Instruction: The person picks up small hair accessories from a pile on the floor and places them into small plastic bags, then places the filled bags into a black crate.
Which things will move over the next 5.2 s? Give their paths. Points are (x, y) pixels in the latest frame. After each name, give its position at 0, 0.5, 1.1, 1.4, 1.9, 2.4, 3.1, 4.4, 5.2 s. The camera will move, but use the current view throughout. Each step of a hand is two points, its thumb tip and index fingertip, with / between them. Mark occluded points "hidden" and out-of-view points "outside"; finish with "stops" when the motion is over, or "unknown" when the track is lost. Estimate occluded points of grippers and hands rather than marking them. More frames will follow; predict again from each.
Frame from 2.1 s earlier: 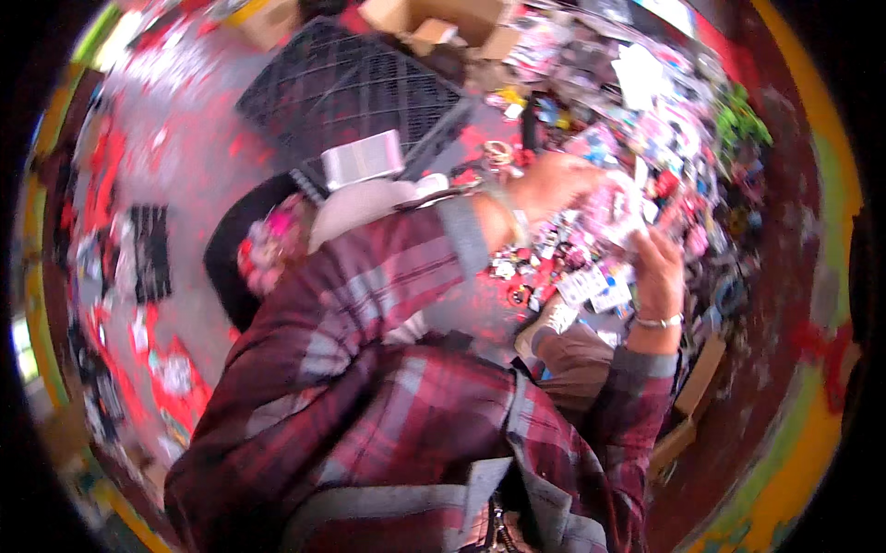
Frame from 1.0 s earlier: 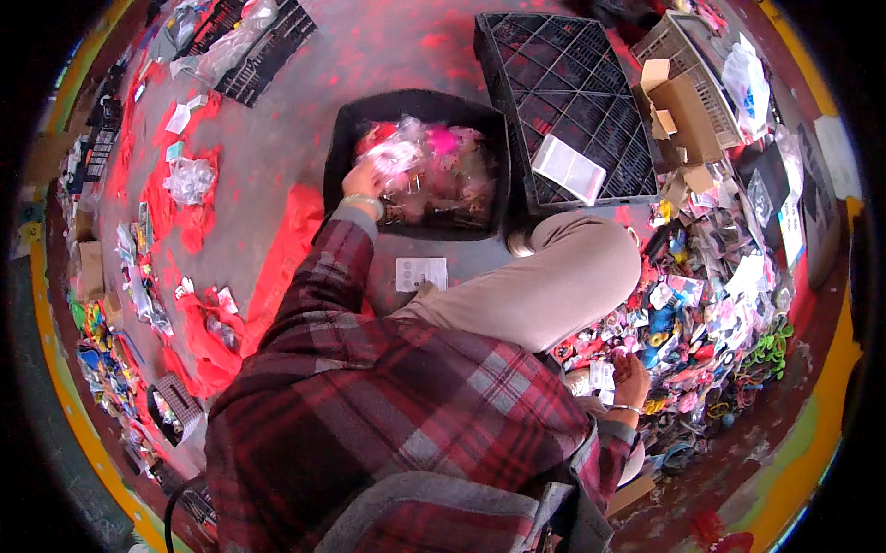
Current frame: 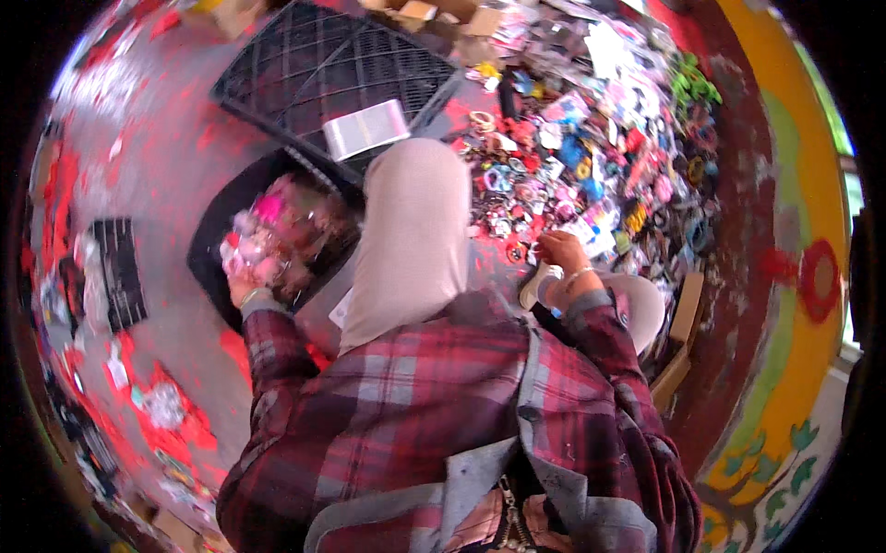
banded stack of empty plastic bags: (365, 130) (365, 130) (365, 130) (365, 130) (369, 134) (367, 135) (371, 130) (375, 133) (385, 130)
left hand: (232, 269)/(244, 259) (381, 39)/(399, 41) (338, 141)/(329, 145) (325, 157)/(319, 165) (344, 151)/(324, 159) (340, 154)/(323, 160) (384, 130)/(366, 133) (411, 130)/(404, 134) (424, 139)/(416, 141)
right hand: (543, 236)/(537, 240) (484, 275)/(485, 274) (483, 258)/(482, 259) (486, 259)/(484, 260) (489, 261)/(488, 262) (487, 263)/(488, 265) (487, 265)/(485, 268) (486, 264)/(485, 267) (448, 142)/(447, 150)

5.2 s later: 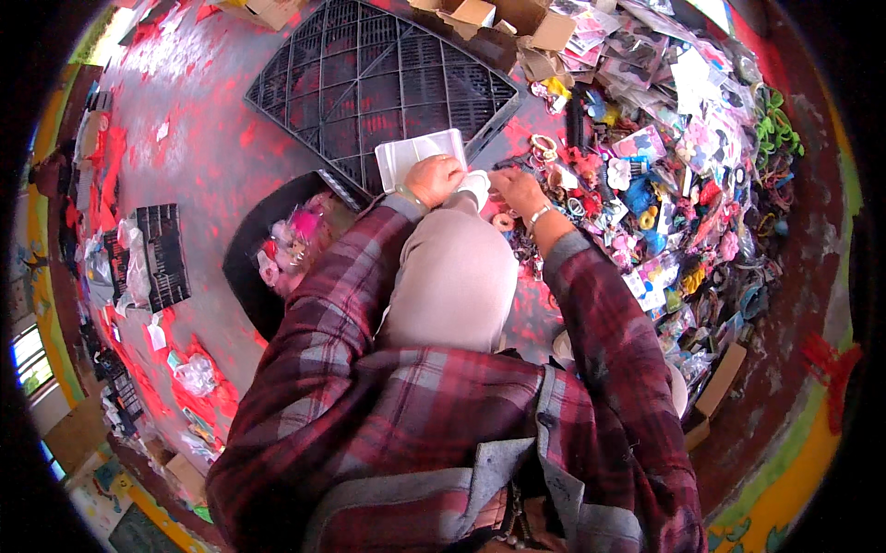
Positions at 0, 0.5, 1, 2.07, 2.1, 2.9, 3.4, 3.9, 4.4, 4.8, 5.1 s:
banded stack of empty plastic bags: (421, 159) (421, 159) (429, 166) (419, 165) (419, 165) (448, 172) stops
single clear plastic bag: hidden hidden hidden hidden hidden (654, 240) (694, 291) (700, 277) (679, 288) (668, 306) (668, 308)
left hand: (464, 173)/(456, 173) (457, 180)/(459, 175) (376, 161)/(370, 166) (376, 159)/(376, 162) (375, 159)/(376, 162) (521, 113)/(520, 133) (677, 302)/(717, 295) (690, 278)/(689, 275) (682, 280)/(678, 284) (674, 300)/(672, 305) (681, 301)/(675, 307)
right hand: (491, 179)/(491, 185) (443, 155)/(452, 165) (465, 178)/(468, 176) (510, 183)/(511, 181) (517, 186)/(517, 184) (678, 286)/(670, 275) (706, 302)/(701, 275) (738, 295)/(732, 273) (698, 296)/(689, 293) (682, 312)/(672, 312) (681, 313)/(671, 314)

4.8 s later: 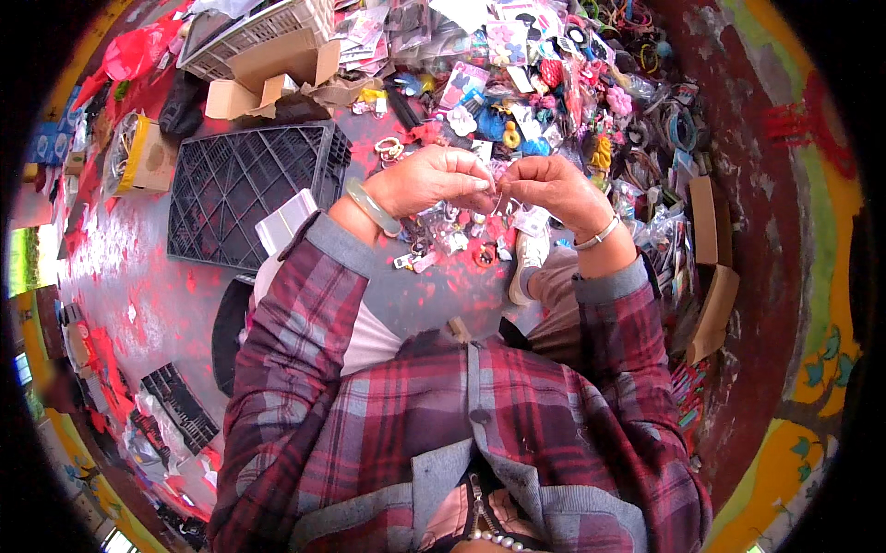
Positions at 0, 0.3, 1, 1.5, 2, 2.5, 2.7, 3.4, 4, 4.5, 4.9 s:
single clear plastic bag: (487, 191) (484, 192) (476, 186) (475, 189) (476, 190) (472, 191) (472, 190) (481, 198) (469, 230) (477, 264) (476, 242)
left hand: (481, 181)/(492, 187) (480, 176)/(493, 186) (478, 167)/(493, 168) (471, 177)/(478, 174) (480, 176)/(484, 174) (463, 176)/(472, 173) (463, 181)/(471, 178) (471, 198)/(478, 195) (455, 274)/(487, 205) (461, 305)/(498, 259) (465, 286)/(496, 256)
right hand: (509, 184)/(504, 192) (507, 186)/(504, 195) (494, 176)/(495, 184) (508, 163)/(500, 172) (498, 174)/(490, 175) (491, 176)/(485, 168) (487, 180)/(487, 176) (491, 196)/(497, 196) (495, 240)/(496, 235) (488, 257)/(499, 247) (484, 239)/(489, 213)

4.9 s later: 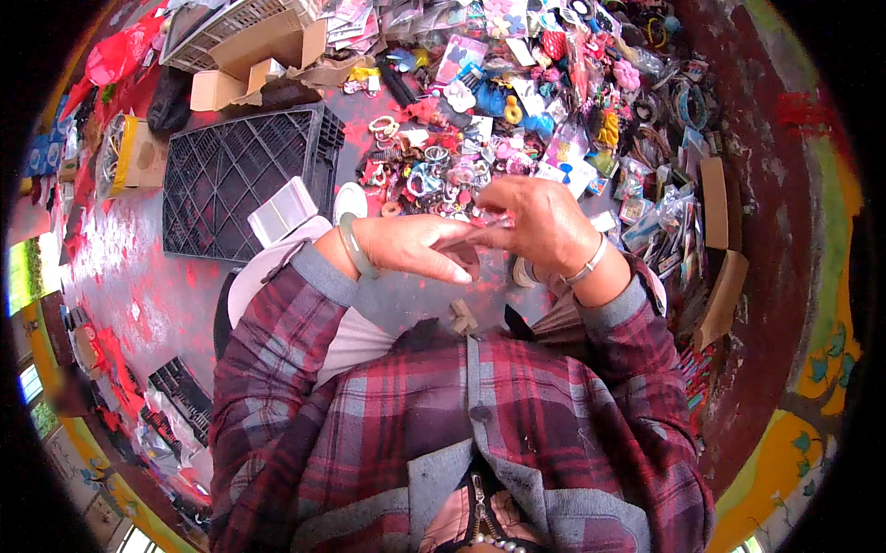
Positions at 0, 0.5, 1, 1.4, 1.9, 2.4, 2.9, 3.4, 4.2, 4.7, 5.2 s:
single clear plastic bag: (473, 235) (460, 182) (455, 192) (454, 192) (463, 197) (466, 181) (459, 191) (453, 197) (449, 173) (336, 85) (369, 83)
left hand: (461, 284)/(495, 248) (445, 216)/(488, 193) (459, 242)/(499, 190) (457, 227)/(502, 184) (466, 239)/(499, 187) (462, 199)/(454, 190) (462, 204)/(476, 187) (461, 206)/(471, 180) (434, 188)/(451, 179) (280, 118)/(312, 97) (300, 128)/(331, 110)
right hand: (481, 233)/(487, 203) (496, 195)/(494, 164) (484, 215)/(472, 144) (483, 203)/(482, 119) (480, 221)/(469, 204) (490, 187)/(492, 180) (488, 198)/(475, 186) (478, 209)/(463, 196) (466, 196)/(452, 171) (486, 89)/(479, 77) (474, 177)/(480, 165)

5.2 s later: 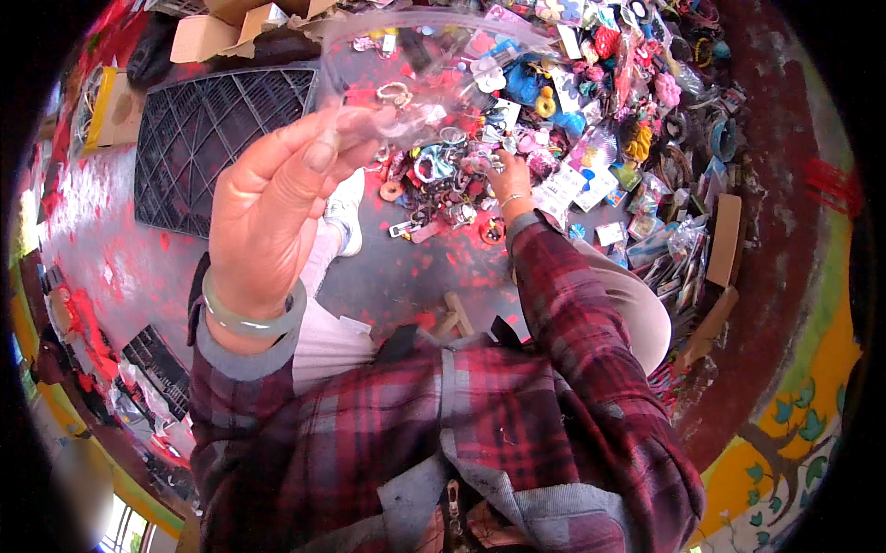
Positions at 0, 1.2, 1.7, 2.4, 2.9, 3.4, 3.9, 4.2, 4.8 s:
single clear plastic bag: (426, 76) (498, 107) (535, 162) (543, 173) (564, 176) (544, 141) (556, 135) (559, 156) (524, 180)
fuzzy pink hair tie: hidden (575, 143) (610, 158) (563, 188) (551, 193) (555, 159) (542, 186) (550, 200) (511, 207)
left hand: (304, 141)/(356, 108) (410, 132)/(446, 128) (472, 168)/(493, 165) (489, 176)/(513, 177) (480, 173)/(514, 174) (463, 136)/(505, 143) (424, 91)/(490, 116) (463, 140)/(519, 122) (486, 150)/(515, 142)
right hand: (489, 165)/(497, 152) (599, 138)/(585, 134) (648, 169)/(647, 145) (591, 178)/(593, 161) (647, 172)/(644, 126) (625, 143)/(594, 112) (651, 183)/(627, 159) (649, 135)/(606, 124) (608, 133)/(576, 124)

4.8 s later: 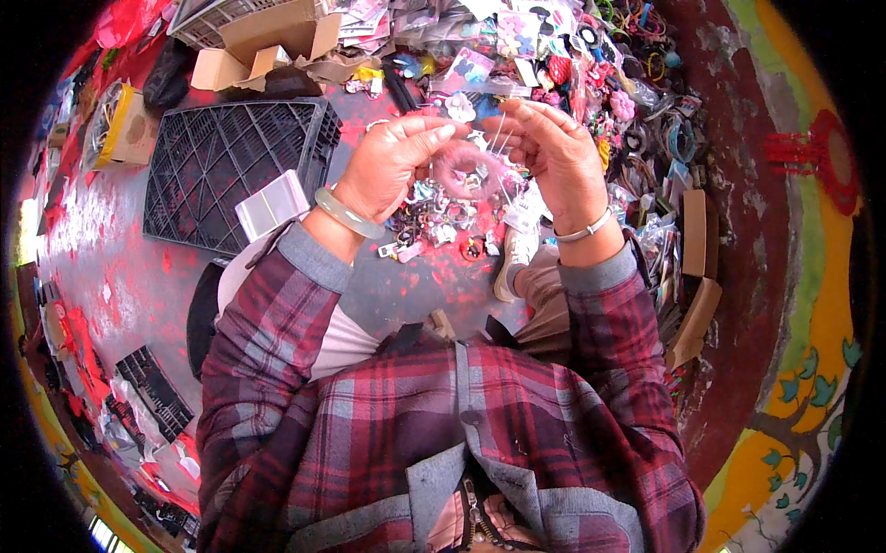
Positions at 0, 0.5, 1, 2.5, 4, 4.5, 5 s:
single clear plastic bag: (475, 152) (463, 164) (456, 168) (461, 173) (453, 144) (450, 149) (449, 162)
fuzzy pink hair tie: (468, 173) (462, 190) (451, 197) (456, 190) (440, 167) (438, 169) (440, 181)
left hand: (445, 131)/(467, 128) (440, 123)/(458, 122) (442, 128)/(462, 127) (455, 157)/(474, 148) (418, 122)/(437, 115) (418, 124)/(440, 118) (423, 131)/(442, 126)
right hand: (529, 109)/(508, 110) (509, 124)/(494, 123) (520, 120)/(520, 103) (518, 126)/(522, 124) (553, 168)/(535, 114) (559, 150)/(554, 111) (587, 127)/(582, 107)

